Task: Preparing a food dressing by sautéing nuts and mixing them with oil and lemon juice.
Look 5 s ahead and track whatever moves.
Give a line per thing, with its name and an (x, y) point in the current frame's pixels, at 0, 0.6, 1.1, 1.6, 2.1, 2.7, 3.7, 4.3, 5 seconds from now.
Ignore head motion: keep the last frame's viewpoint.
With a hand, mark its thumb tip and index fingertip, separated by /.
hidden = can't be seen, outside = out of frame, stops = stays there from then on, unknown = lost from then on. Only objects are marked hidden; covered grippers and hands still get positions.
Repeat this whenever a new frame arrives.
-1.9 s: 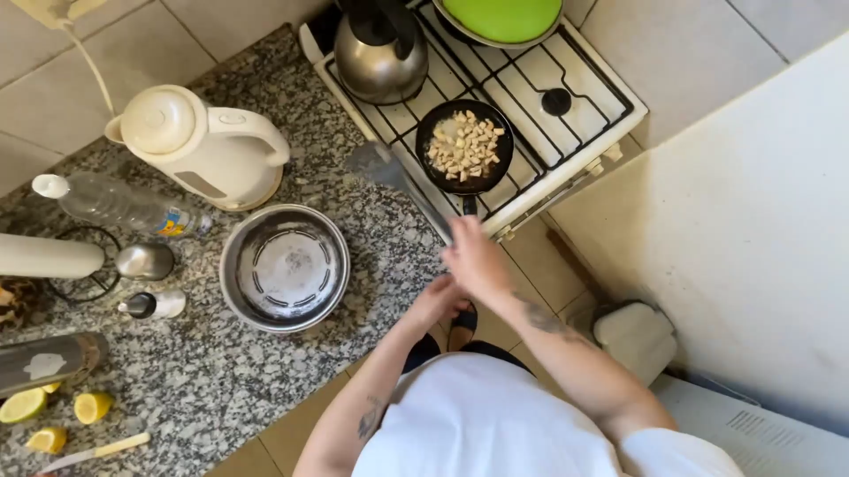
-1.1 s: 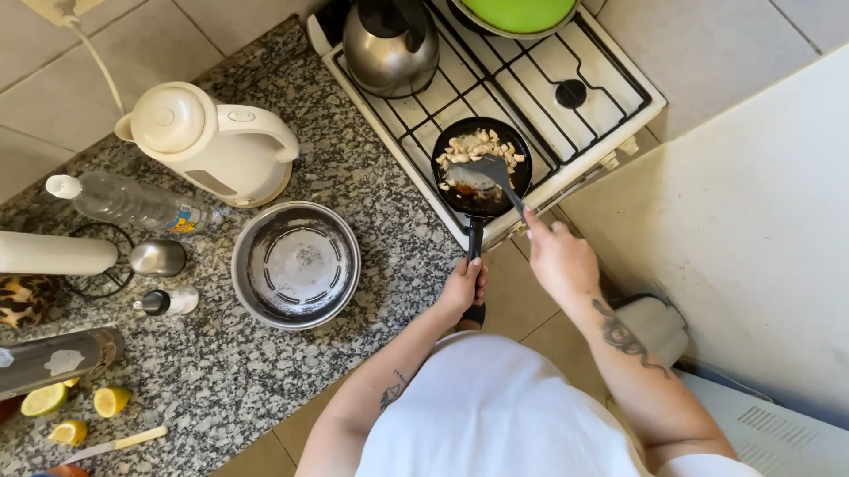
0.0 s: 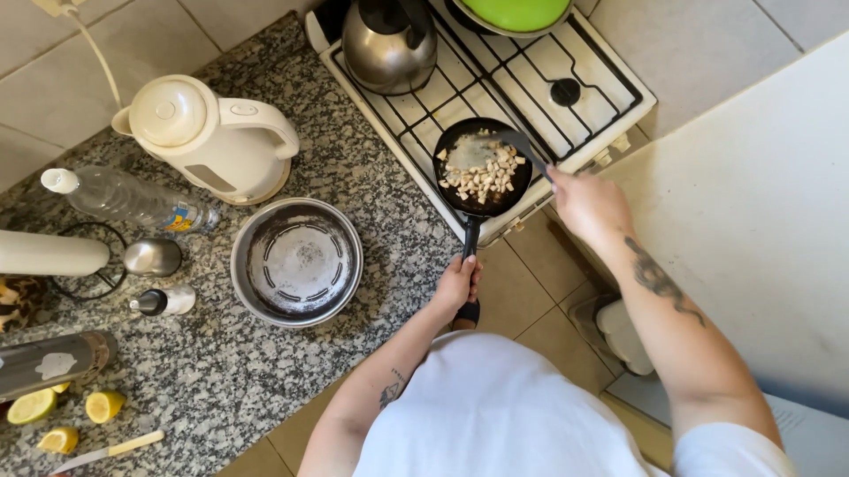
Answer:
gray slotted spatula: (533, 156) (501, 163) (519, 169) (540, 171) (542, 148) (537, 160) (526, 173) (556, 167) (545, 211)
left hand: (472, 257)/(479, 268) (466, 255)/(474, 266) (459, 251)/(467, 263) (460, 253)/(468, 265) (473, 253)/(481, 262) (468, 244)/(475, 255) (466, 237)/(471, 249) (460, 263)/(459, 264) (469, 244)/(473, 258)
right hand: (555, 193)/(544, 180) (526, 188)/(516, 177) (570, 192)/(551, 177) (597, 198)/(583, 189) (565, 196)/(558, 175) (552, 210)/(549, 191) (548, 209)/(545, 194) (577, 219)/(573, 192) (597, 256)/(577, 237)

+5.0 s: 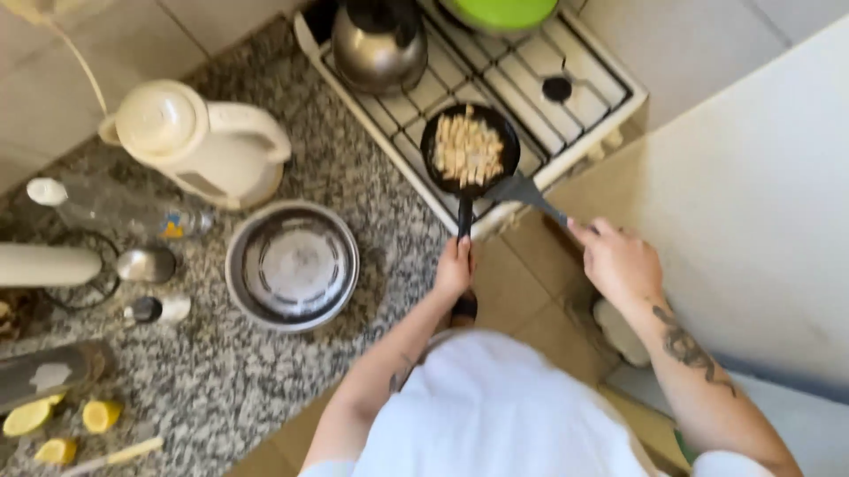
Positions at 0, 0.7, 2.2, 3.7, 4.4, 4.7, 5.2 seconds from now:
gray slotted spatula: (541, 204) (511, 145) (560, 134) (533, 202) (511, 178) (503, 161) (534, 160)
left hand: (465, 239)/(470, 253) (461, 240)/(468, 250) (456, 255)/(465, 265) (464, 243)/(472, 253) (467, 244)/(474, 253) (467, 243)/(473, 252) (460, 261)/(456, 268)
right hand: (594, 249)/(573, 230) (542, 182)/(528, 168) (616, 177)/(597, 155) (582, 252)/(564, 230) (540, 229)/(532, 206) (536, 204)/(527, 188) (572, 204)/(561, 191)

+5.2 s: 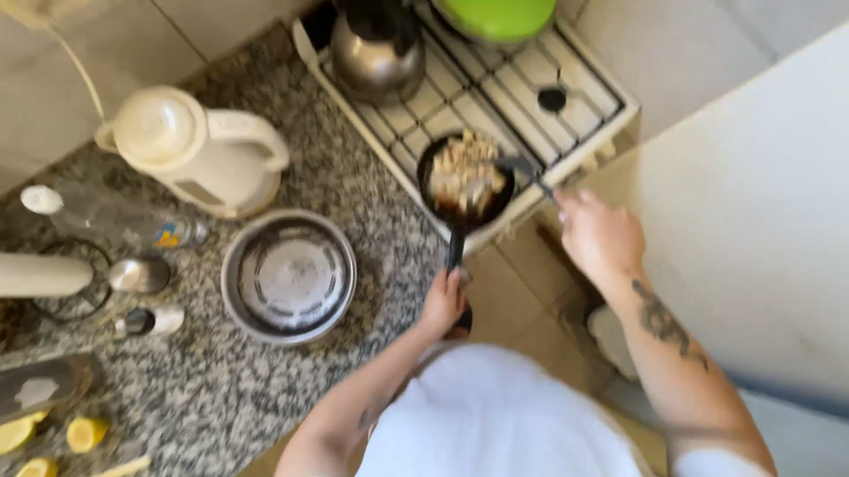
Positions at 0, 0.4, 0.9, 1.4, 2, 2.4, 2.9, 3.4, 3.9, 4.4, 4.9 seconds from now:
gray slotted spatula: (533, 176) (499, 165) (499, 169) (497, 168) (501, 183) (496, 174) (488, 159) (487, 163) (481, 167) (487, 166) (508, 146)
left hand: (458, 275)/(455, 283) (455, 259)/(460, 275) (454, 258)/(463, 269) (463, 259)/(471, 268) (466, 260)/(474, 268) (467, 260)/(474, 268) (465, 260)/(473, 267) (463, 260)/(471, 267) (465, 258)/(472, 268) (462, 258)/(470, 269) (459, 265)/(466, 277)
right hand: (571, 219)/(560, 206) (541, 202)/(523, 184) (539, 204)/(522, 192) (543, 205)/(526, 188) (540, 219)/(529, 207) (533, 207)/(520, 194) (532, 175)/(516, 167) (541, 174)/(518, 168) (525, 184)/(529, 186) (520, 184)/(521, 183) (557, 179)/(541, 166)

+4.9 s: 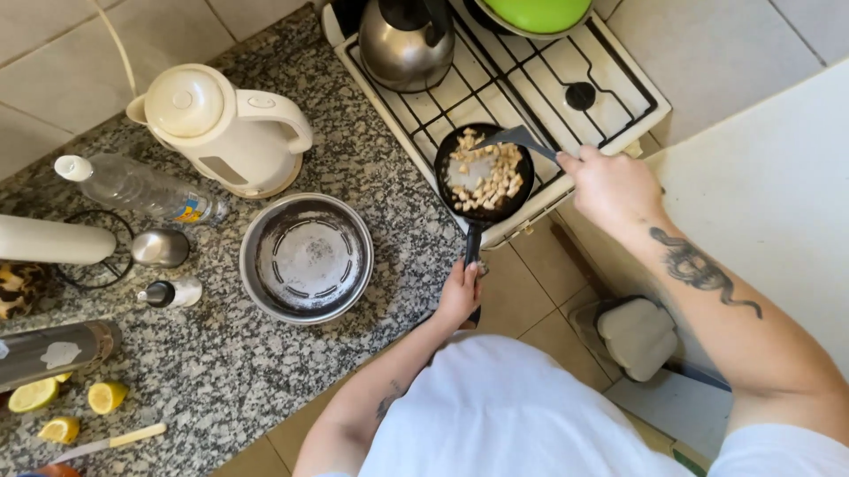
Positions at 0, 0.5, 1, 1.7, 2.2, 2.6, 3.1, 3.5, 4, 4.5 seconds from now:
gray slotted spatula: (535, 146) (553, 168) (529, 169) (543, 170) (557, 151) (540, 154) (528, 198) (531, 181) (551, 187) (526, 170)
left hand: (474, 263)/(480, 275) (479, 262)/(481, 274) (476, 258)/(482, 269) (478, 256)/(486, 265) (477, 255)/(484, 264) (477, 257)/(483, 266) (486, 250)/(491, 264) (481, 252)/(488, 265) (468, 270)/(468, 281) (477, 268)/(481, 279)
right hand: (583, 183)/(567, 168) (573, 204)/(566, 193) (560, 208)/(549, 194) (567, 217)/(560, 200) (570, 202)/(568, 182) (555, 197)/(551, 180) (540, 217)/(533, 212) (541, 212)/(538, 201) (563, 228)/(560, 204) (543, 207)/(536, 187)

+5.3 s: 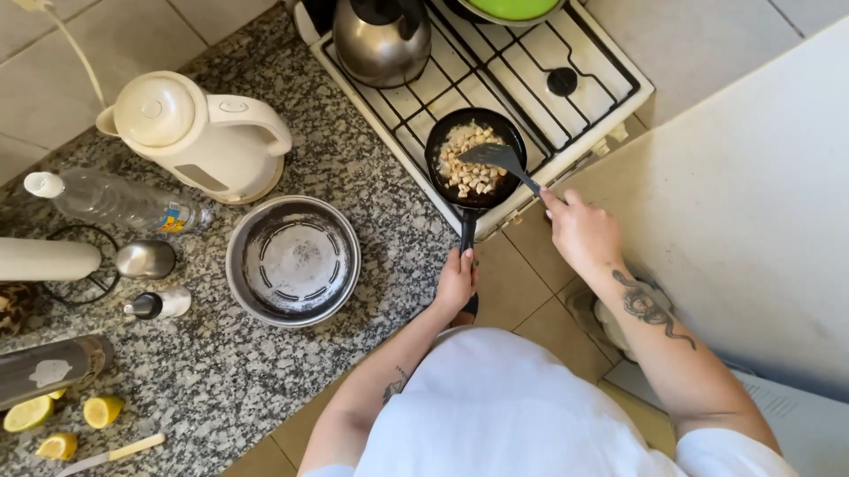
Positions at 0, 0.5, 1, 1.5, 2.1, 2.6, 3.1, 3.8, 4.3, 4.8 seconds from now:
gray slotted spatula: (517, 171) (547, 171) (521, 182) (557, 152) (385, 200) (377, 243) stops
small black frying pan with nuts: (475, 158) (474, 160) (468, 138) stops
left hand: (468, 250)/(475, 261) (466, 248)/(469, 262) (486, 228)/(493, 234) (483, 231)/(491, 238) (400, 391)/(392, 388) outside outside outside outside outside
right hand: (554, 216)/(545, 200) (584, 225)/(578, 206) (551, 225)/(545, 207) (596, 205)/(589, 187) (429, 245)/(407, 215) (336, 446)/(312, 439) outside outside outside (27, 441)/(38, 447)

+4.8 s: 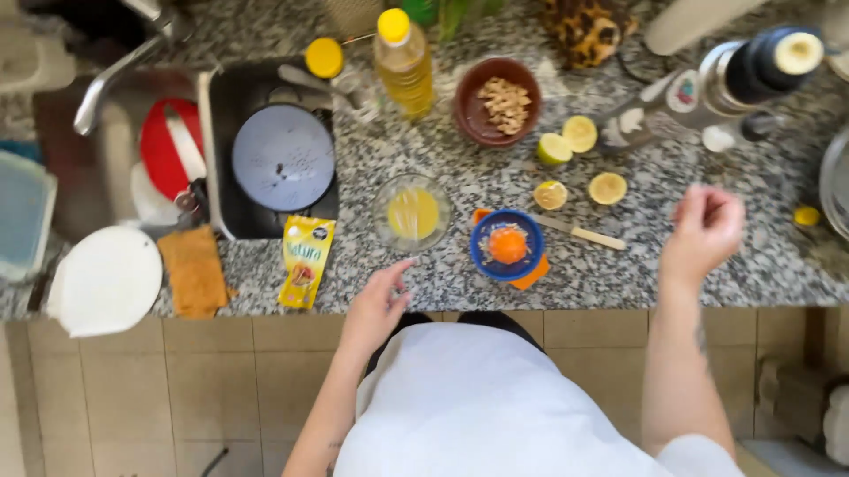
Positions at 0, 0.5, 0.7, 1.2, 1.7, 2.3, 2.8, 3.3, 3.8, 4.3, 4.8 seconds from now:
white cutlery drawer: hidden hidden hidden hidden hidden hidden hidden (806, 298) (847, 336) outside outside
left hand: (407, 295)/(414, 261) (384, 289)/(403, 264) (346, 300)/(354, 275) (219, 333)/(230, 335) (230, 318)/(171, 291) (285, 290)/(265, 313) (370, 307)/(348, 315) unknown
right hand: (697, 187)/(699, 198) (444, 287)/(444, 288) (364, 219)/(357, 202) (279, 215)/(259, 157) (324, 298)/(309, 247) (376, 307)/(389, 304) (582, 358)/(598, 353) (771, 293)/(815, 275) (776, 386)/(784, 362) (841, 389)/(826, 373) (809, 368)/(815, 360)

